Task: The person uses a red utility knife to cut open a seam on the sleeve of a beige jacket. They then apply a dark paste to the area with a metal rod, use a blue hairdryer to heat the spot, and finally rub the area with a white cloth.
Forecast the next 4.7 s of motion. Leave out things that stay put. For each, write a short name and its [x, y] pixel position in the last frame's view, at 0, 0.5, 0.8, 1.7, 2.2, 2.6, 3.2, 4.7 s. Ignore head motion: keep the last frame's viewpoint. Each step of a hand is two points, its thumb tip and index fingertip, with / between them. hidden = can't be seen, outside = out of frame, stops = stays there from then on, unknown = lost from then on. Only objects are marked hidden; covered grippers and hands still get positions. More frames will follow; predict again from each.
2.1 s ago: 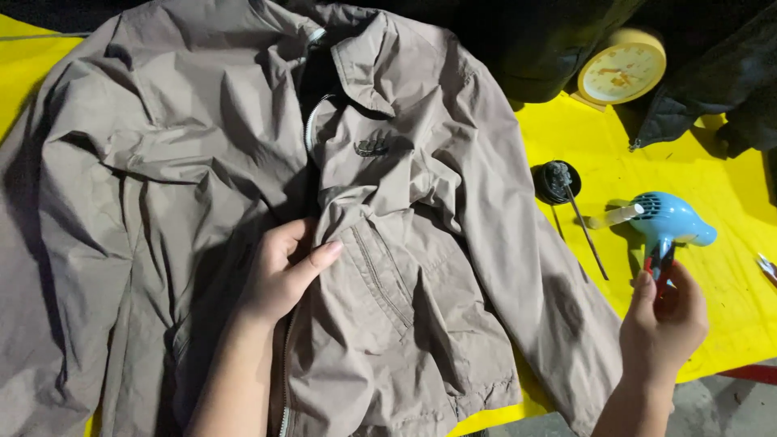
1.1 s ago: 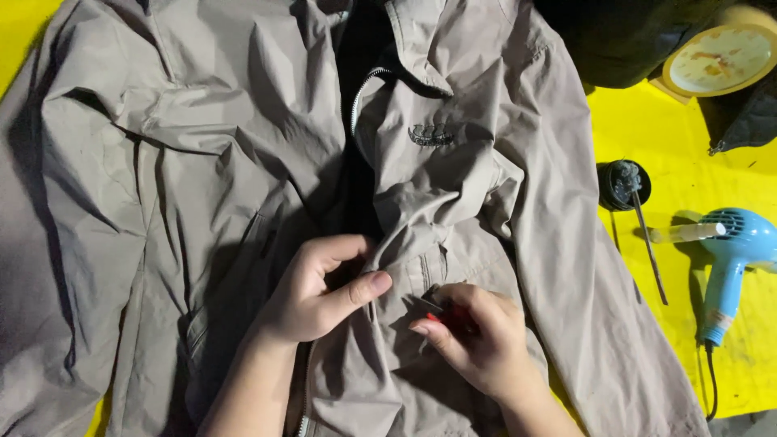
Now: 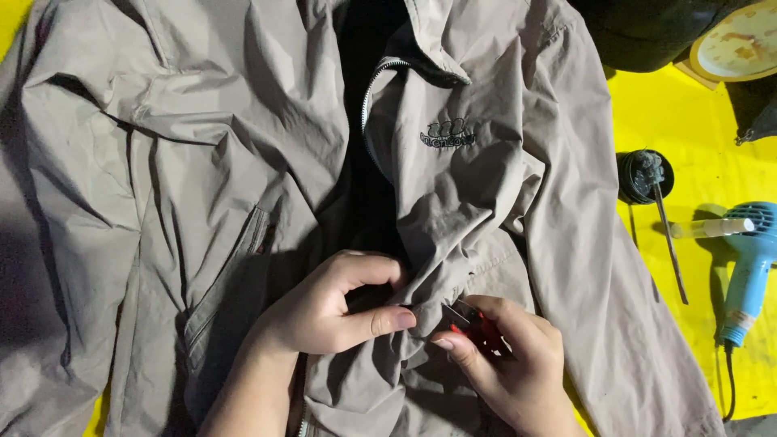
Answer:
red thread snips: [474, 325] [464, 329] [452, 349] [471, 327] [548, 327] [566, 329] [512, 341] [529, 325]
left hand: [417, 317]/[376, 311] [418, 317]/[382, 312] [394, 296]/[391, 296] [354, 267]/[360, 265] [339, 241]/[329, 244] [447, 347]/[393, 352] [400, 291]/[359, 326] [442, 367]/[363, 353]
right hand: [439, 341]/[467, 313] [434, 347]/[457, 319] [420, 387]/[444, 336] [429, 346]/[470, 318] [493, 343]/[537, 316] [510, 339]/[560, 322] [468, 346]/[504, 342] [486, 350]/[522, 314]

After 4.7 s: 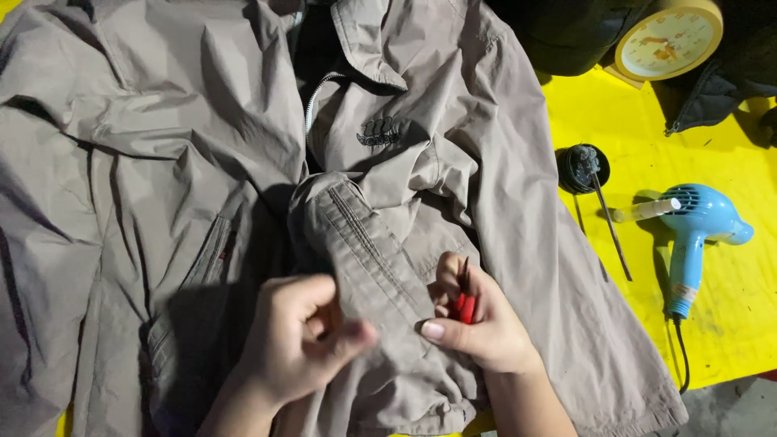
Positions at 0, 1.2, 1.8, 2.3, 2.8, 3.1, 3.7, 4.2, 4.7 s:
red thread snips: [465, 301] [459, 378] [459, 369] [505, 318] [478, 298] [468, 301] [434, 300] [446, 299] [483, 295]
left hand: [373, 337]/[307, 337] [399, 334]/[338, 352] [400, 339]/[335, 354] [376, 330]/[374, 333] [342, 327]/[315, 331] [381, 289]/[346, 332] [370, 308]/[351, 318] [382, 283]/[357, 313] [390, 297]/[348, 332]
right hand: [427, 327]/[461, 294] [425, 344]/[419, 328] [424, 361]/[423, 338] [471, 283]/[461, 282] [438, 298]/[430, 293] [427, 286]/[428, 287] [401, 298]/[418, 302] [407, 307]/[453, 300] [440, 302]/[477, 297]

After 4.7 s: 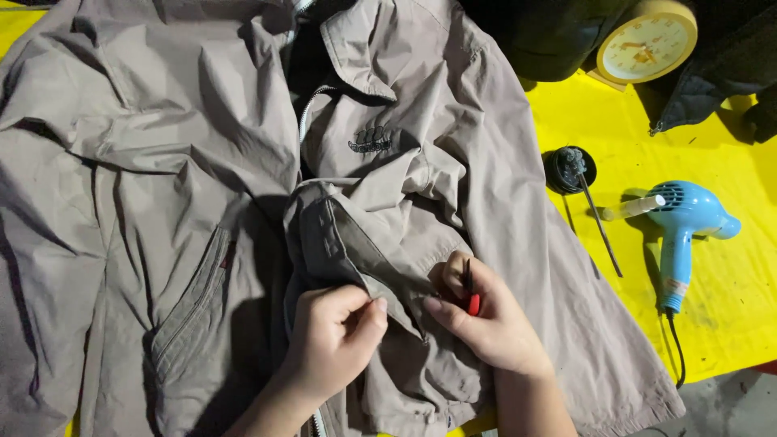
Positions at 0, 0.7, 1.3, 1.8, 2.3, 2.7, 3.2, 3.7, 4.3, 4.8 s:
beige jacket: [294, 225] [292, 223] [293, 221] [295, 211] [299, 210] [305, 206] [304, 207] stops
red thread snips: [471, 295] [493, 288] [485, 271] [507, 291] [502, 303] [503, 316] [506, 307] [501, 304] [469, 316] [446, 324]
left hand: [381, 299]/[342, 333] [395, 317]/[399, 332] [397, 327]/[410, 322] [409, 323]/[408, 287] [409, 331]/[407, 295] [409, 333]/[395, 281] [410, 333]/[396, 292] [400, 321]/[403, 281] [416, 301]/[397, 274] [410, 317]/[411, 301]
right hand: [430, 303]/[466, 297] [448, 296]/[486, 287] [449, 290]/[475, 276] [466, 270]/[502, 283] [468, 288]/[463, 292] [460, 300]/[456, 297] [471, 294]/[468, 299] [473, 294]/[467, 299] [462, 284]/[460, 274] [429, 339]/[453, 328]

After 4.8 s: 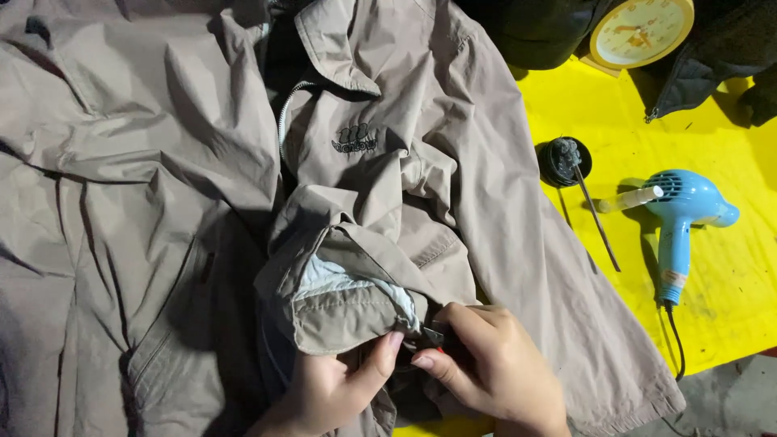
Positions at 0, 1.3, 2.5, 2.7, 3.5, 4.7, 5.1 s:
red thread snips: [435, 340] [447, 342] [450, 348] stops
left hand: [396, 334]/[397, 316] [403, 352]/[405, 324] [409, 352]/[414, 326] [408, 356]/[411, 327] [409, 356]/[414, 326] stops
right hand: [417, 358]/[444, 342] [437, 359]/[452, 347] [441, 370]/[450, 351] [443, 370]/[445, 350] [443, 364]/[452, 355] [451, 366]/[468, 358] [446, 369]/[458, 358]

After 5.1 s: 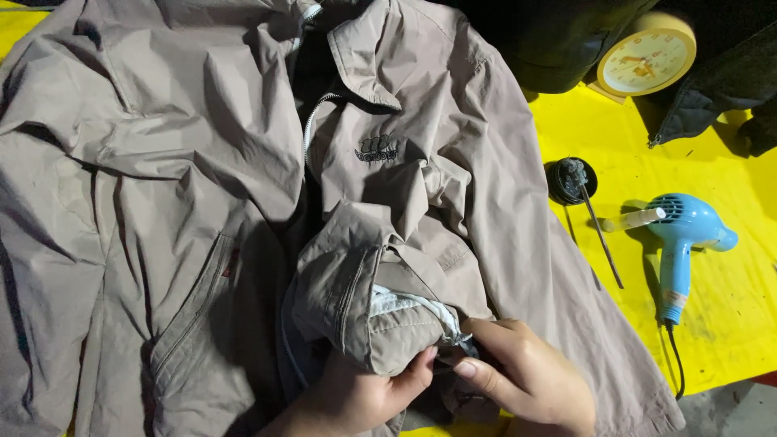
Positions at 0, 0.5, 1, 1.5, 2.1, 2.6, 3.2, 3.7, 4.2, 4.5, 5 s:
red thread snips: [469, 348] [470, 346] [467, 352] [468, 349] [487, 363] [465, 352] stops
right hand: [460, 367]/[470, 359] [466, 362]/[470, 359] [459, 371]/[469, 360] [463, 367]/[474, 365] [484, 385]/[485, 378] [453, 369]/[462, 357] [459, 360]/[467, 359] [457, 367]/[473, 360] stops

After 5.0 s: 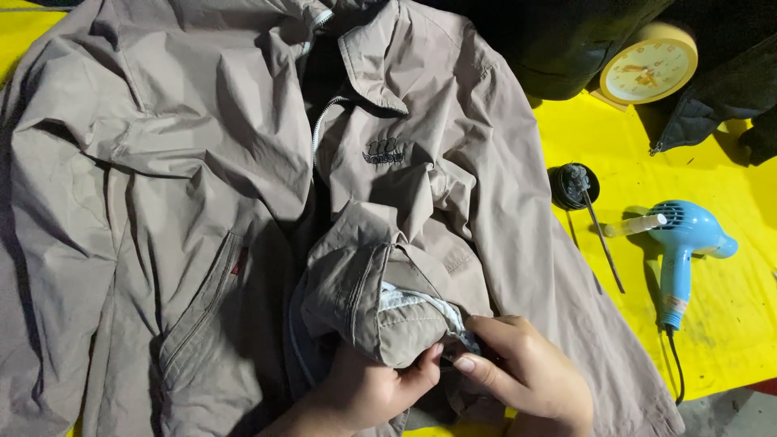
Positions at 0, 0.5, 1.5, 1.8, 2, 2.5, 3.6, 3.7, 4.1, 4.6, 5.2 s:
beige jacket: [305, 233] [304, 233] [305, 233] [304, 232] [304, 231] [325, 220] [311, 242] [311, 242] [311, 251] [308, 252] [318, 253]
red thread snips: [470, 344] [469, 345] [466, 342] [471, 338] hidden hidden hidden [640, 281] [663, 306] stops
left hand: [434, 349]/[437, 327] [434, 349]/[435, 324] [436, 346]/[439, 328] [434, 346]/[438, 323] [429, 349]/[423, 319] [377, 315]/[364, 276] [325, 260]/[334, 257] [315, 249]/[321, 250] [387, 266]/[392, 228] [383, 188]/[357, 198] [401, 141]/[360, 167]
right hand: [460, 362]/[473, 357] [458, 362]/[474, 358] [457, 360]/[467, 355] [464, 352]/[474, 356] [483, 340]/[478, 335] [642, 287]/[642, 310] [595, 264]/[618, 254] [609, 265]/[636, 250] [444, 379]/[453, 339] [410, 332]/[434, 287] [453, 346]/[487, 287]

